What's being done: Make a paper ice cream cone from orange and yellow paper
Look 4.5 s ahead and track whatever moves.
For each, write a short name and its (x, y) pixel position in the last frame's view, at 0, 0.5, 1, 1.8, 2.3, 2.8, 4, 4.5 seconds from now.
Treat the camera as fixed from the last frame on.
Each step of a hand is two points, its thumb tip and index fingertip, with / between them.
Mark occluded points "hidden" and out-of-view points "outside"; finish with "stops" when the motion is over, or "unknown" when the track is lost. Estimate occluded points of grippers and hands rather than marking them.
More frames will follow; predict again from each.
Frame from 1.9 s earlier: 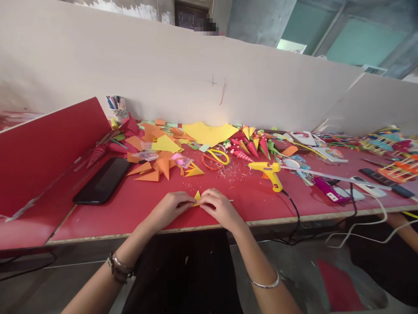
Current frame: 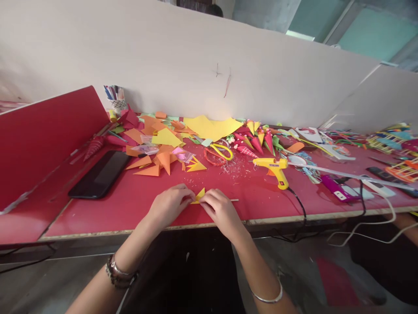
small yellow paper triangle: (200, 196) (200, 195) (200, 197) (195, 193) (195, 157) (196, 153) (202, 159) (204, 161)
thin wooden stick: (219, 201) (220, 200) (221, 202) (215, 190) hidden hidden hidden hidden
left hand: (189, 198)/(193, 202) (193, 202)/(191, 205) (192, 200)/(188, 206) (189, 195)/(184, 198) (187, 159)/(184, 163) (183, 157)/(186, 157) (189, 161)/(191, 162) (193, 163)/(194, 164)
right hand: (203, 202)/(199, 205) (203, 200)/(198, 203) (204, 203)/(200, 204) (203, 193)/(203, 196) (202, 158)/(201, 161) (200, 157)/(200, 151) (199, 165)/(203, 163) (199, 168)/(196, 166)

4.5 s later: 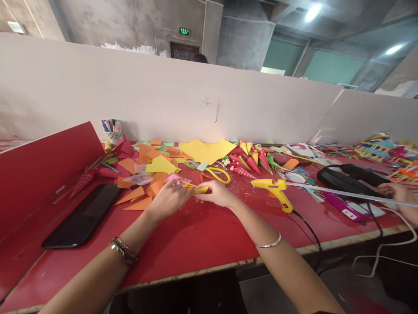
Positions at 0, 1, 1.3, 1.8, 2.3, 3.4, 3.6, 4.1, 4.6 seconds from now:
small yellow paper triangle: (201, 189) (188, 192) (196, 191) (198, 192) (191, 189) stops
left hand: (189, 192)/(191, 193) (185, 196)/(185, 203) (188, 195)/(186, 195) (189, 195)/(188, 201) (191, 188)/(183, 200) stops
right hand: (196, 198)/(193, 195) (191, 195)/(183, 193) (195, 193)/(190, 196) (193, 194)/(196, 204) (194, 192)/(191, 192) (192, 195)/(193, 194) stops

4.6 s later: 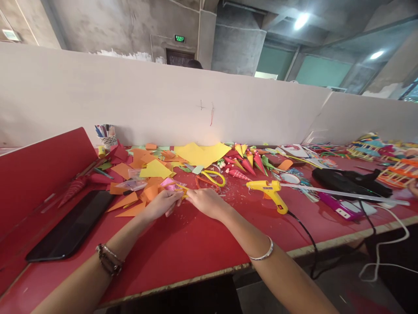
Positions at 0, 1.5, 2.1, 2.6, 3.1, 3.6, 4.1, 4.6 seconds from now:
left hand: (185, 191)/(178, 206) (183, 202)/(174, 212) (185, 200)/(178, 211) (187, 194)/(180, 207) (186, 192)/(181, 207) stops

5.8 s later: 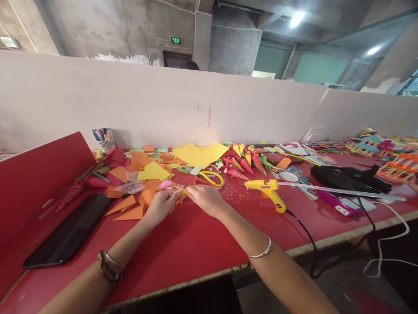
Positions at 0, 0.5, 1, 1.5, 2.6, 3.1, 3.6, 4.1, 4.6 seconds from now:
left hand: (182, 191)/(179, 204) (180, 188)/(179, 203) (180, 189)/(180, 202) (178, 195)/(178, 196) (180, 189)/(178, 208) (182, 197)/(181, 193) (180, 197)/(177, 200) (182, 198)/(178, 203) (181, 197)/(180, 199)

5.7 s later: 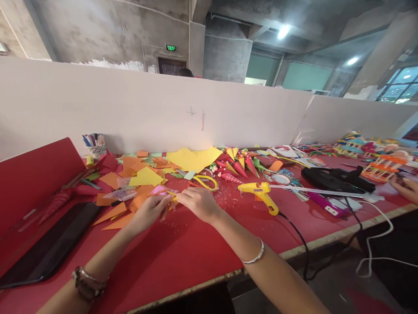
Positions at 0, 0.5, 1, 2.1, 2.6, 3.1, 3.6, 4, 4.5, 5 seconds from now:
small yellow paper triangle: (174, 199) (175, 200) (175, 201) (176, 198) (176, 198) (177, 196) (179, 194) stops
left hand: (172, 197)/(171, 209) (174, 201)/(168, 214) (175, 203)/(174, 201) (176, 198)/(173, 211) (175, 196)/(175, 208) (175, 195)/(174, 207) (175, 197)/(177, 203) (174, 198)/(178, 196) (172, 197)/(172, 189) (172, 197)/(172, 196)
right hand: (179, 200)/(177, 201) (177, 202)/(178, 202) (179, 201)/(177, 199) (179, 199)/(179, 198) (180, 198)/(176, 196) (180, 197)/(175, 195) (181, 197)/(177, 194) (182, 196)/(177, 190) (183, 195)/(179, 194) (182, 198)/(179, 195)

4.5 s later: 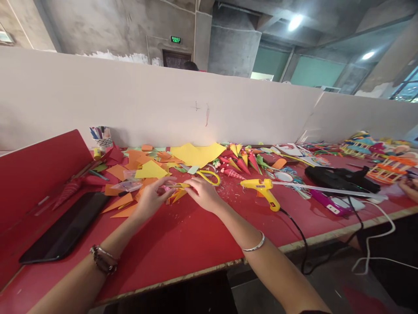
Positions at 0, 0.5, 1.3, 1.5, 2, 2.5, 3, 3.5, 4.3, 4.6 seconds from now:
small yellow paper triangle: (184, 186) (184, 187) (185, 192) (185, 192) (183, 188) (181, 191) (183, 191) (184, 194) stops
left hand: (176, 189)/(176, 182) (176, 190)/(176, 188) (178, 197)/(178, 194) (177, 194)/(177, 192) (176, 189)/(176, 191) (178, 191)/(175, 193) (178, 190)/(178, 187) (180, 192)/(182, 191) (177, 194)/(175, 198) (177, 194)/(173, 201)
right hand: (186, 188)/(183, 187) (186, 191)/(183, 188) (187, 196)/(184, 196) (185, 199)/(181, 191) (187, 190)/(186, 191) (188, 191)/(185, 193) (188, 192)/(185, 193) (187, 196)/(181, 191) (191, 193)/(182, 195) (189, 196)/(182, 197)

